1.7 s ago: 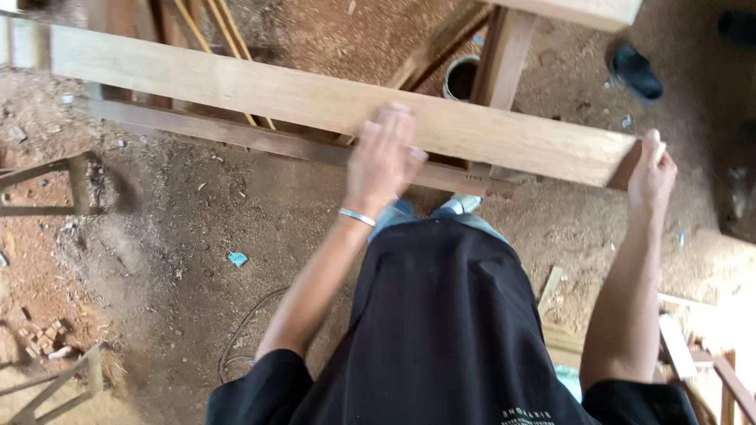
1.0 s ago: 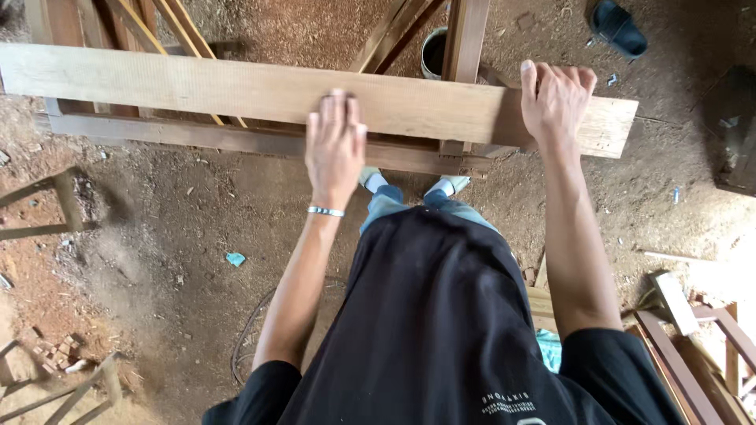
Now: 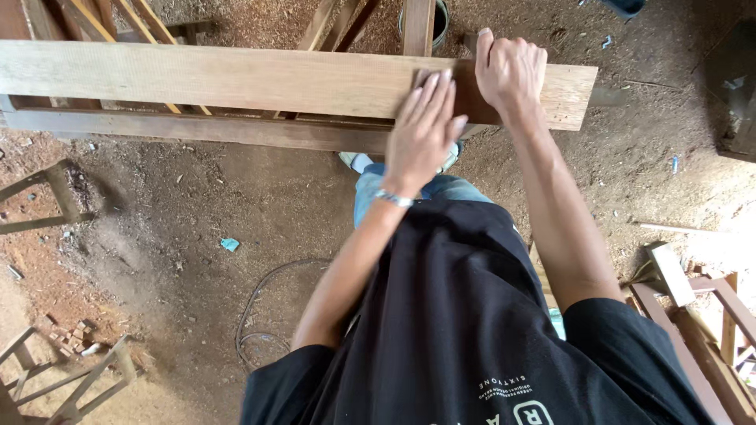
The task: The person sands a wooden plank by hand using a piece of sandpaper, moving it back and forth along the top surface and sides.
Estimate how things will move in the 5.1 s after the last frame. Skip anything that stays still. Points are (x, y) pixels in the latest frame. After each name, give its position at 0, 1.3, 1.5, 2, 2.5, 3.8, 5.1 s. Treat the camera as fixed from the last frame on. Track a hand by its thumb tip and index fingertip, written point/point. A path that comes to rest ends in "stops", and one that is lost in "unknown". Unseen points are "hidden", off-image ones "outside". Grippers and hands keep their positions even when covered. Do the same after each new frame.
long pale wooden plank: (278, 80) (262, 73) (269, 72) (267, 67) (250, 72) (266, 66) (250, 55)
small dark sandpaper piece: (430, 83) (268, 61) (391, 70) (301, 50) (257, 59) (341, 78) (256, 78)
left hand: (454, 112)/(442, 78) (317, 61)/(288, 37) (420, 94)/(398, 56) (341, 68)/(312, 39) (311, 62)/(270, 36) (374, 103)/(353, 64) (310, 97)/(278, 66)
right hand: (487, 32)/(490, 74) (454, 14)/(470, 58) (459, 12)/(468, 53) (447, 6)/(453, 39) (451, 14)/(462, 51) (459, 15)/(470, 52) (459, 10)/(469, 46)

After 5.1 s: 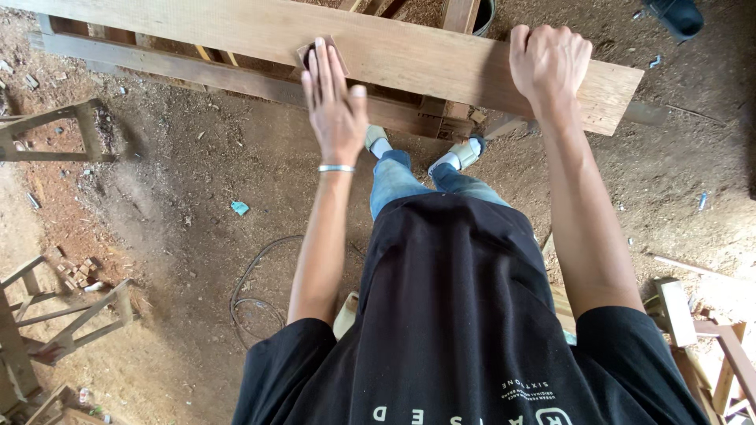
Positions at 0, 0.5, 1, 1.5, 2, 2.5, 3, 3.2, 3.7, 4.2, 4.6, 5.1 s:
long pale wooden plank: (313, 32) (316, 35) (355, 70) (400, 108) (391, 106) (378, 106) (372, 105) (370, 102) (367, 100) (360, 102) (356, 102) (348, 102)
small dark sandpaper piece: (319, 58) (336, 51) (445, 83) (514, 135) (519, 135) (491, 133) (445, 117) (507, 120) (490, 127) (464, 127) (430, 116) (428, 108)
left hand: (369, 87)/(342, 49) (377, 72)/(353, 34) (395, 88)/(394, 51) (369, 132)/(369, 92) (382, 140)/(376, 63) (376, 143)/(371, 66) (370, 140)/(369, 66) (375, 141)/(368, 65) (372, 141)/(366, 66) (371, 143)/(365, 67) (365, 145)/(361, 67) (361, 144)/(356, 65)
right hand: (532, 27)/(534, 65) (529, 22)/(533, 63) (433, 113)/(448, 71) (451, 145)/(493, 110) (464, 131)/(510, 103) (440, 143)/(481, 114) (411, 135)/(444, 101) (452, 126)/(497, 98) (436, 131)/(481, 103) (422, 143)/(457, 108) (384, 133)/(426, 96) (380, 126)/(425, 92)

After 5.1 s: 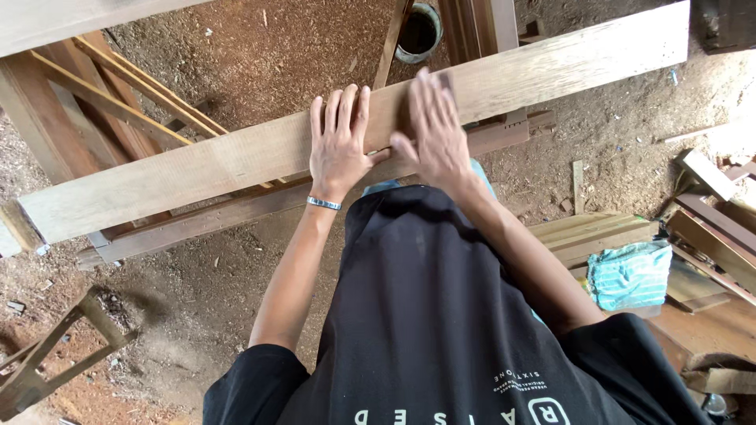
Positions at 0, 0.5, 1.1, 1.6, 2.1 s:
small dark sandpaper piece: (438, 91) (439, 92) (465, 90) (584, 48) hidden
left hand: (391, 155)/(362, 86) (390, 155)/(362, 87) (394, 151)/(362, 87) (376, 123)/(367, 102) (365, 109)/(364, 110)
right hand: (401, 130)/(429, 78) (404, 134)/(432, 82) (430, 131)/(457, 77) (531, 57)/(577, 28) unknown

